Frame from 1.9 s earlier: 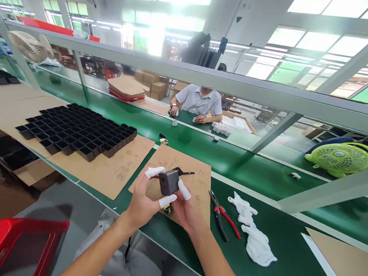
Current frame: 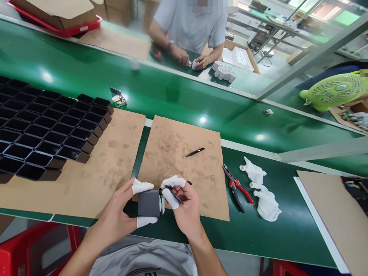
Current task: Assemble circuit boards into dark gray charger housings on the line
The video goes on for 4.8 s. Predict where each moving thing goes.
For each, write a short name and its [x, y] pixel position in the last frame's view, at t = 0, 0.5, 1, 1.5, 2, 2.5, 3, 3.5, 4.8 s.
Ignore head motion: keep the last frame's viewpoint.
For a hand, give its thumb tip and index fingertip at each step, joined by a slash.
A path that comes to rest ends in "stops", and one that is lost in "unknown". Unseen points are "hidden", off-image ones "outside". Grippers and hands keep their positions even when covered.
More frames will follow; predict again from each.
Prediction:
dark gray charger housing: [148, 204] [135, 206] [133, 208] [137, 207] [136, 205] [139, 206] [142, 211] [157, 212] [128, 196]
circuit board with wired plug cap: [162, 202] [149, 205] [147, 209] [150, 207] [149, 204] [150, 207] [152, 209] [163, 210] [165, 176]
left hand: [154, 214]/[152, 184] [135, 217]/[139, 190] [134, 220]/[138, 192] [140, 217]/[139, 192] [141, 216]/[137, 189] [141, 216]/[141, 190] [141, 217]/[144, 194] [151, 215]/[160, 192] [131, 207]/[132, 182]
right hand: [160, 188]/[162, 186] [150, 216]/[147, 194] [147, 215]/[150, 202] [154, 212]/[155, 201] [152, 214]/[149, 191] [155, 215]/[156, 199] [156, 218]/[157, 201] [168, 223]/[169, 205] [171, 171]/[183, 181]

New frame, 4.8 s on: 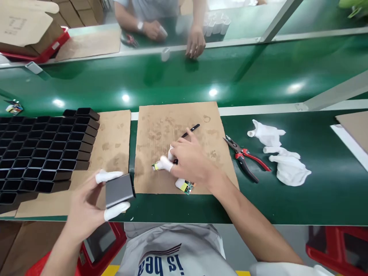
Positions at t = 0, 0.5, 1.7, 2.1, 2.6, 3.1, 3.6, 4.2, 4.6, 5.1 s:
dark gray charger housing: [120, 190] [137, 198] [130, 244] [129, 244] [126, 244] [128, 247] [127, 245] [124, 244] outside outside
circuit board with wired plug cap: [160, 164] [159, 153] stops
circuit board with wired plug cap: [185, 186] [183, 184] [130, 264] [130, 262] [132, 256] [132, 263] [127, 261] [125, 259] outside hidden
left hand: [125, 199]/[120, 177] [142, 207]/[133, 186] [144, 251]/[125, 222] [144, 251]/[126, 224] [142, 252]/[126, 222] [140, 251]/[127, 223] [140, 249]/[125, 221] [136, 259]/[127, 222] outside/[95, 270] outside
right hand: [161, 158]/[175, 165] [178, 190]/[186, 176] outside/[130, 238] outside/[127, 240] outside/[124, 241] outside/[137, 231] outside/[126, 236] outside/[117, 246] outside outside

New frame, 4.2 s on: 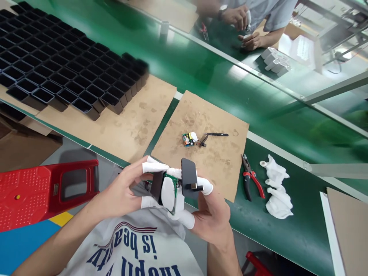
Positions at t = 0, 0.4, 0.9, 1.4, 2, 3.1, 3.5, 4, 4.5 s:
dark gray charger housing: [158, 186] [136, 209] [88, 267] outside outside [61, 246] [65, 263] [96, 236] [123, 218]
circuit board with wired plug cap: [170, 194] [153, 236] outside outside outside outside outside [80, 261] [121, 231]
left hand: [162, 201]/[168, 171] [139, 221]/[142, 189] outside/[84, 246] outside outside [65, 259]/[59, 229] [72, 266]/[54, 251] [99, 243]/[92, 221] [124, 227]/[123, 201]
right hand: [163, 215]/[177, 180] [147, 258]/[173, 219] outside outside outside outside outside [85, 270]/[73, 256] [118, 246]/[117, 223]

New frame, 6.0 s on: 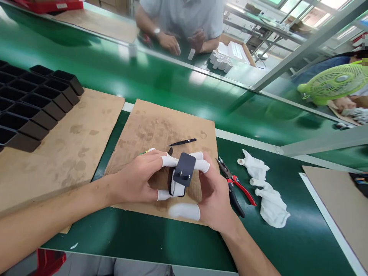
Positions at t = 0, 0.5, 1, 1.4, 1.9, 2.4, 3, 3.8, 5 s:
circuit board with wired plug cap: [178, 185] [178, 188] [176, 182] [176, 181] [201, 186] [181, 186] [176, 185] [174, 179] [174, 176]
left hand: [172, 189]/[177, 173] [170, 190]/[181, 171] [169, 185]/[178, 169] [171, 189]/[177, 166] [170, 190]/[179, 166] [167, 188]/[179, 169] [168, 189]/[178, 168] [170, 188]/[177, 167] [166, 183]/[176, 160]
right hand: [163, 212]/[176, 171] [175, 192]/[178, 169] [167, 198]/[177, 163] [164, 210]/[173, 165] [197, 215]/[200, 167] [173, 219]/[185, 168] [168, 211]/[179, 167] [167, 193]/[179, 160] [164, 187]/[171, 159]

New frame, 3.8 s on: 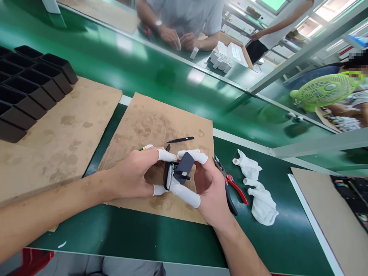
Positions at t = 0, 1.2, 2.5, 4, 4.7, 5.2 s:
dark gray charger housing: [167, 176] [169, 171] [165, 167] [67, 244] [82, 219] [107, 207]
circuit board with wired plug cap: [173, 176] [172, 173] [175, 161] hidden hidden [109, 203]
left hand: [167, 185]/[176, 164] [163, 180]/[174, 157] [168, 177]/[169, 152] outside/[77, 217] [82, 244]/[80, 202] [95, 215]/[101, 205]
right hand: [165, 190]/[178, 157] [162, 184]/[170, 156] [176, 181]/[185, 166] [140, 247]/[146, 227] [146, 210]/[130, 205] [101, 216]/[111, 187]

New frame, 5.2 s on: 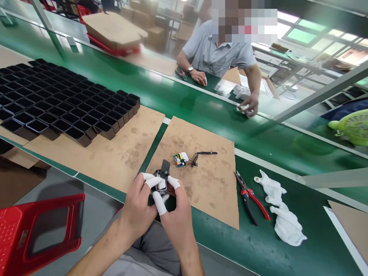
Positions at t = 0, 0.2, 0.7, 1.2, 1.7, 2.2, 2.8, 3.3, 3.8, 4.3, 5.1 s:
dark gray charger housing: [160, 186] [160, 183] [159, 183] [157, 186] [160, 188] [169, 185] [168, 187] [169, 185] [169, 185] [176, 182] [179, 178]
left hand: [152, 190]/[160, 182] [158, 191]/[155, 172] [158, 189]/[161, 174] [158, 192]/[157, 185] [154, 195]/[161, 184] [164, 195]/[165, 190] [164, 197]/[167, 190] [163, 196]/[167, 189] [163, 196]/[166, 190] [170, 194]/[167, 180] [168, 194]/[170, 184]
right hand: [156, 191]/[162, 175] [165, 193]/[167, 180] [168, 182]/[164, 166] [165, 197]/[159, 183] [172, 200]/[163, 186] [176, 192]/[169, 185] [179, 199]/[175, 183] [174, 188]/[170, 182] [176, 195]/[171, 183] [183, 193]/[177, 182] [184, 189]/[180, 180]

